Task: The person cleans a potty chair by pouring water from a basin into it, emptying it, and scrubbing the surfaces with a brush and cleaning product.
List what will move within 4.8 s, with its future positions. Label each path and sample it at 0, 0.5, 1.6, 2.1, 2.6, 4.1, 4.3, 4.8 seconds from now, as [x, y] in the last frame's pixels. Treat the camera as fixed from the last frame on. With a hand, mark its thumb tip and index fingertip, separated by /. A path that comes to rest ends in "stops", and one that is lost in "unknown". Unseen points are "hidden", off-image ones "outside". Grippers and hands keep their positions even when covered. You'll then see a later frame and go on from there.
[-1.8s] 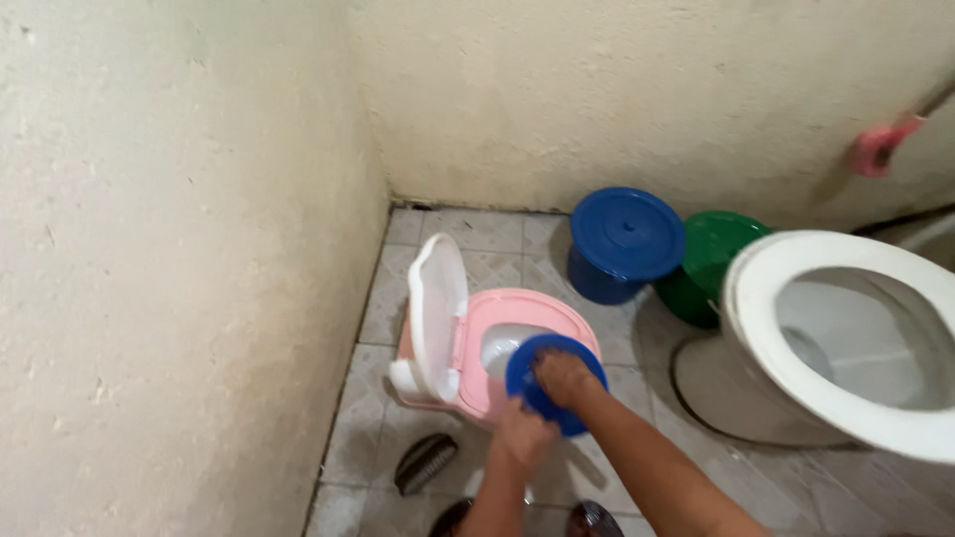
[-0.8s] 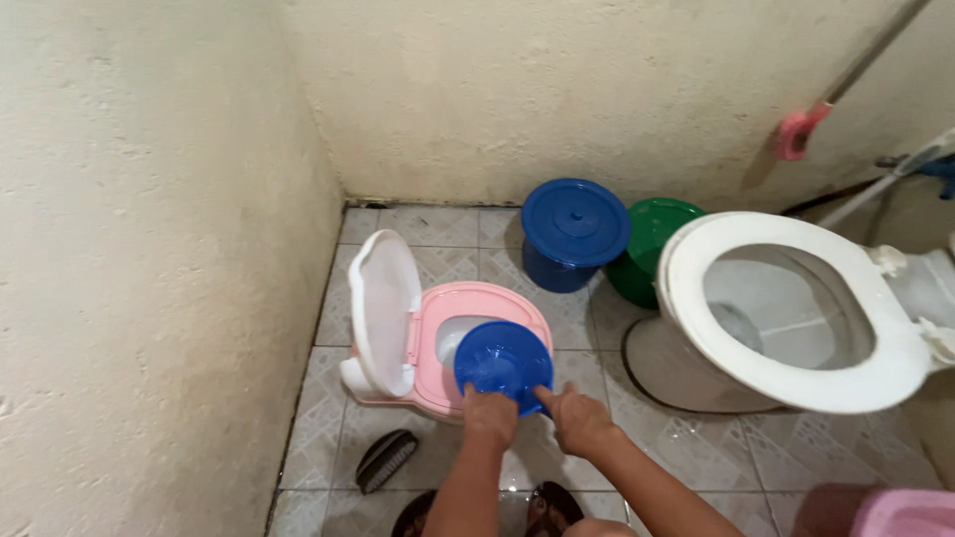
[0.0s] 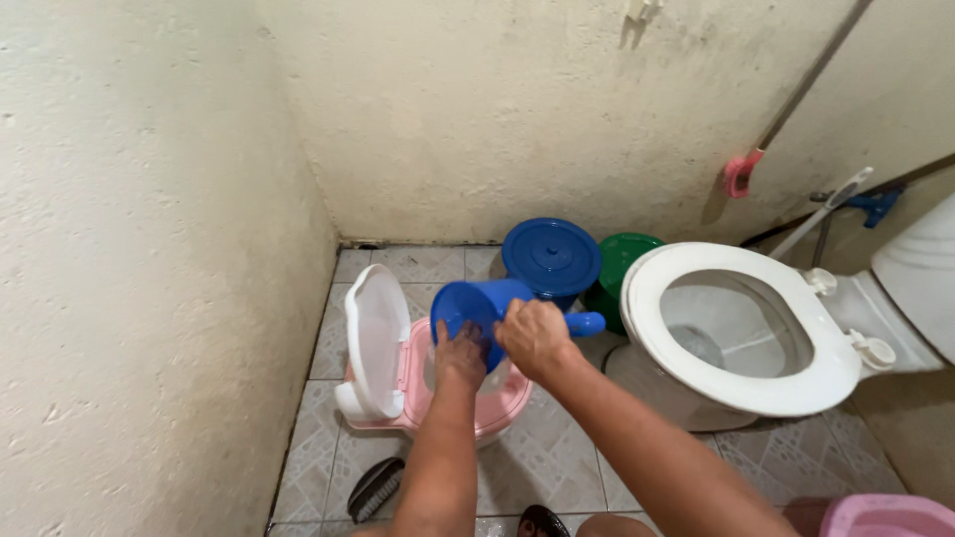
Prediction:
blue plastic water dipper: [483, 316] [513, 322] [593, 462] [567, 394] [603, 419] [567, 434] [569, 440] [596, 434]
left hand: [481, 354]/[484, 340] [455, 351]/[459, 350] [467, 445]/[474, 427] [467, 420]/[475, 387] [497, 421]/[508, 383] [473, 429]/[483, 389] [468, 437]/[476, 400] [493, 412]/[493, 368]
right hand: [515, 338]/[512, 333] [546, 339]/[539, 332] [592, 441]/[596, 438] [601, 410]/[596, 404] [559, 422]/[561, 405] [622, 478]/[601, 448] [625, 483]/[602, 453] [649, 464]/[630, 440]

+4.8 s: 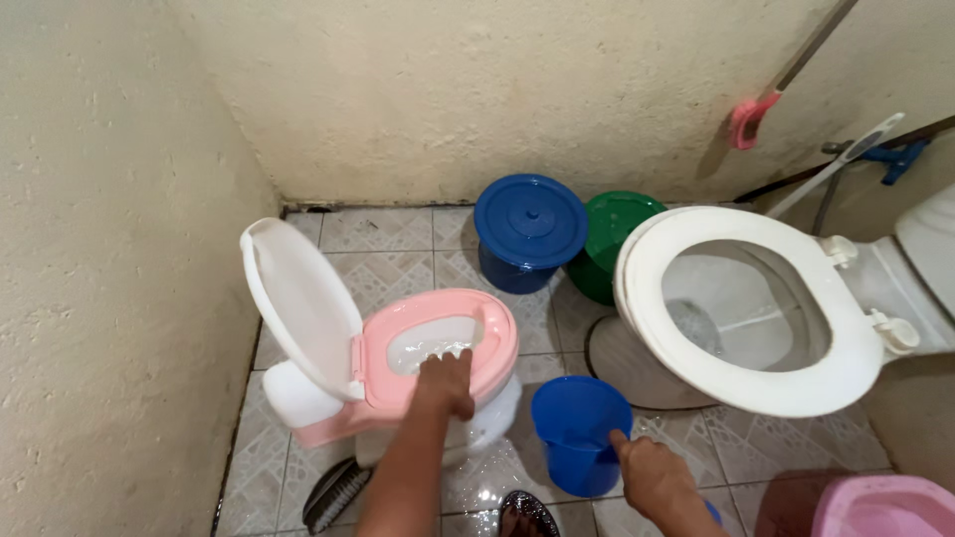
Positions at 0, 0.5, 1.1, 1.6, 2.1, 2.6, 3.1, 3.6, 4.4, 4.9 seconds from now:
blue plastic water dipper: [580, 431] [581, 396] [578, 396] [575, 407] [527, 378] [538, 354] [609, 400] [647, 444] outside outside
pink and white potty chair: [403, 370] [410, 416] [414, 395] stops
left hand: [463, 413]/[462, 360] [447, 401]/[453, 355] [454, 380]/[447, 332] [420, 439]/[437, 383] [453, 413]/[459, 375] [442, 416]/[457, 377] [430, 444]/[457, 391] [510, 432]/[538, 378] outside outside
right hand: [640, 467]/[618, 437] [624, 410]/[618, 396] [634, 414]/[610, 387] [629, 422]/[621, 411] [548, 405]/[551, 388] [571, 393]/[572, 371] [695, 471]/[656, 419] [719, 527]/[693, 475] outside outside

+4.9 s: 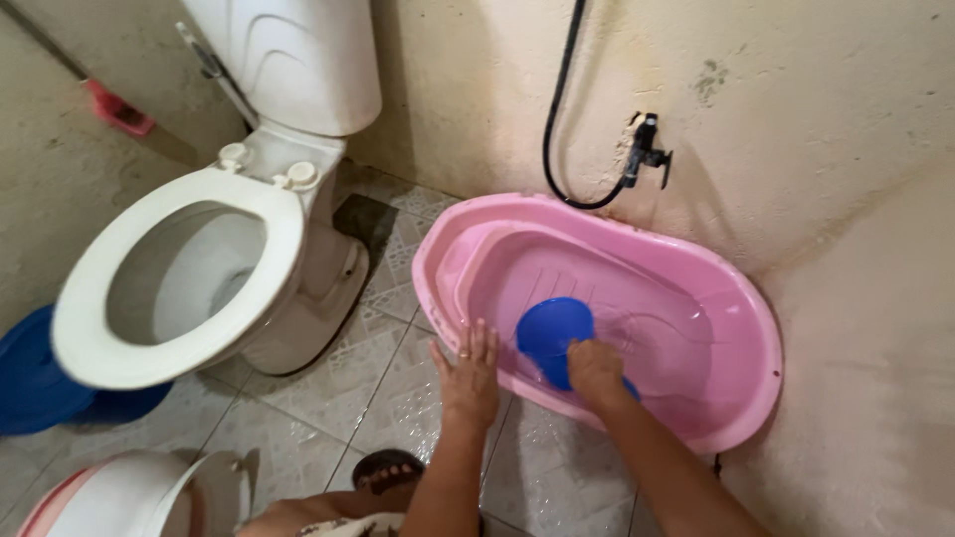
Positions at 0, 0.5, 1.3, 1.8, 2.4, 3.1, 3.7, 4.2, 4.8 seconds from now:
blue plastic water dipper: [557, 337] [610, 341] [498, 307] [172, 408] outside outside outside [112, 512] [101, 515]
left hand: [482, 382]/[492, 328] [515, 385]/[528, 337] [423, 385]/[424, 332] [150, 534]/[102, 490] outside outside outside outside outside
right hand: [579, 353]/[578, 355] [587, 358]/[595, 353] [544, 338]/[529, 323] [301, 399]/[224, 380] outside outside outside [132, 470]/[128, 474] [155, 457]/[121, 473]

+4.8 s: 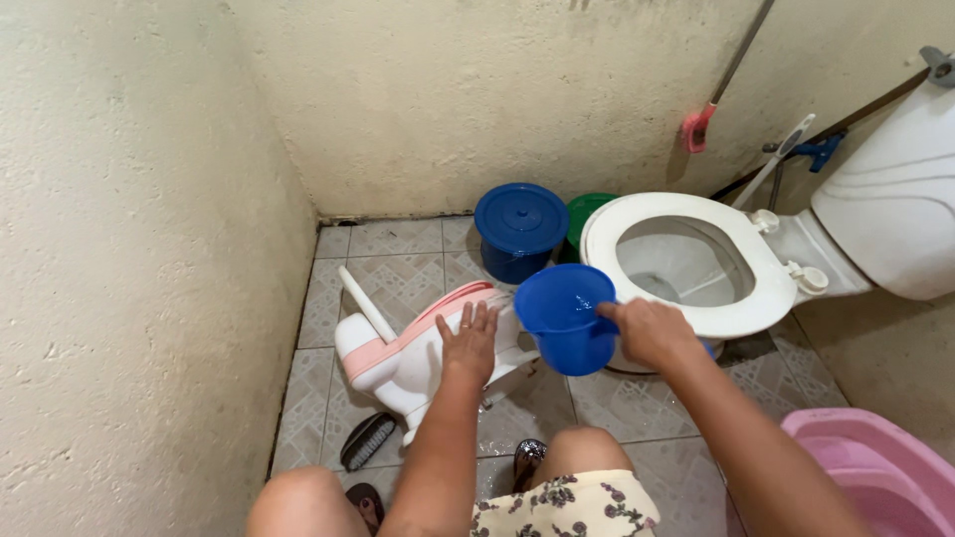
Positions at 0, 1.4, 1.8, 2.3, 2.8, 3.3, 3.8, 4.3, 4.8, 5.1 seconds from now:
blue plastic water dipper: [569, 316] [556, 368] [567, 396] [577, 410] stops
left hand: [478, 338]/[491, 307] [550, 417]/[581, 396] [567, 419]/[587, 399] [559, 418]/[585, 385] [615, 369]/[636, 325] [627, 305]/[658, 262] [869, 178]/[950, 111] outside outside outside
right hand: [632, 325]/[598, 309] [572, 435]/[582, 398] [579, 439]/[585, 421] [601, 422]/[591, 391] [633, 361]/[642, 320] [658, 307]/[672, 260] [879, 214]/[909, 159] outside outside outside

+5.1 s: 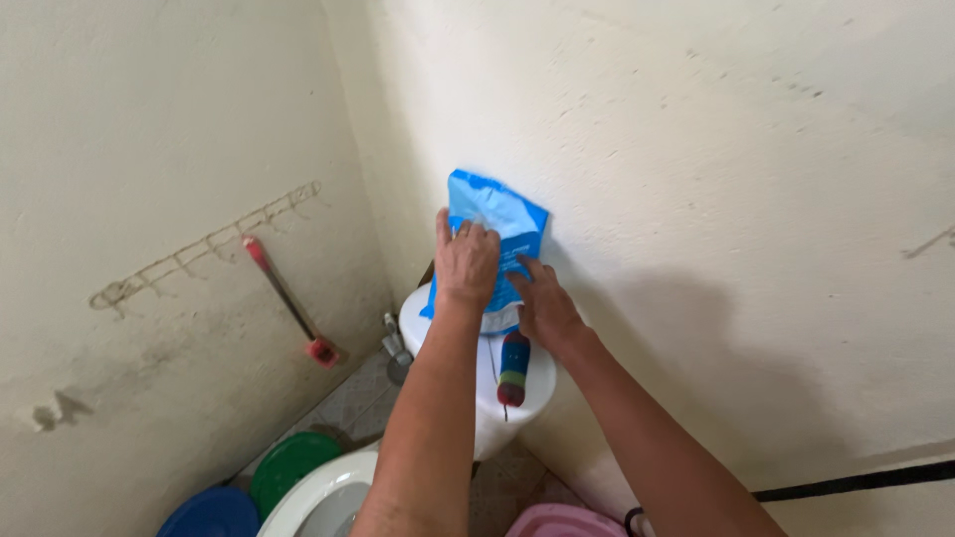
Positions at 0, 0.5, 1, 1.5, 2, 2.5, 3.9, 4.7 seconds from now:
blue detergent bag: [492, 251] [469, 256] [303, 397] outside outside outside outside outside
left hand: [484, 247]/[488, 247] [441, 213]/[446, 219] [239, 411]/[249, 412] outside outside outside outside outside
right hand: [523, 309]/[508, 274] [502, 331]/[518, 281] [297, 467]/[315, 373] outside outside outside outside outside

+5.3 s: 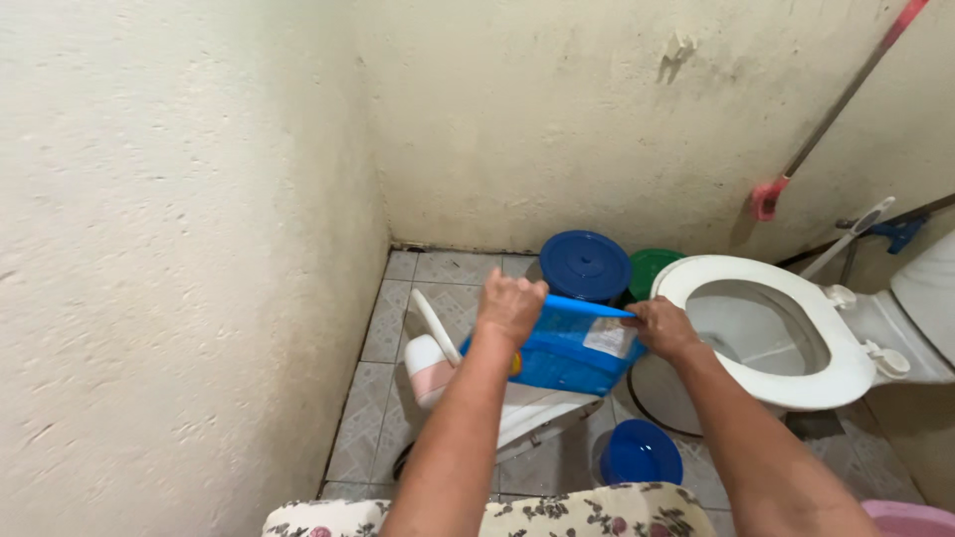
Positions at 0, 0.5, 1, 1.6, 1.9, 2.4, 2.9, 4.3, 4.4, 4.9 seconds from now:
blue detergent bag: [560, 346] [583, 349] [598, 330] [609, 328] [613, 322] [621, 316] [625, 316] [598, 325] [594, 323] [575, 328]
left hand: [532, 294]/[535, 299] [535, 328]/[535, 332] [545, 313]/[552, 314] [545, 316]/[551, 318] [548, 307]/[553, 310] [556, 300]/[564, 302] [562, 300]/[569, 304] [532, 319]/[536, 319] [529, 312]/[535, 314] [507, 312]/[516, 310]
right hand: [628, 321]/[626, 318] [650, 320]/[640, 316] [662, 300]/[661, 299] [668, 296]/[664, 300] [673, 285]/[667, 290] [696, 280]/[682, 281] [692, 273]/[686, 278] [659, 281]/[660, 293] [657, 285]/[654, 293] [633, 286]/[629, 292]

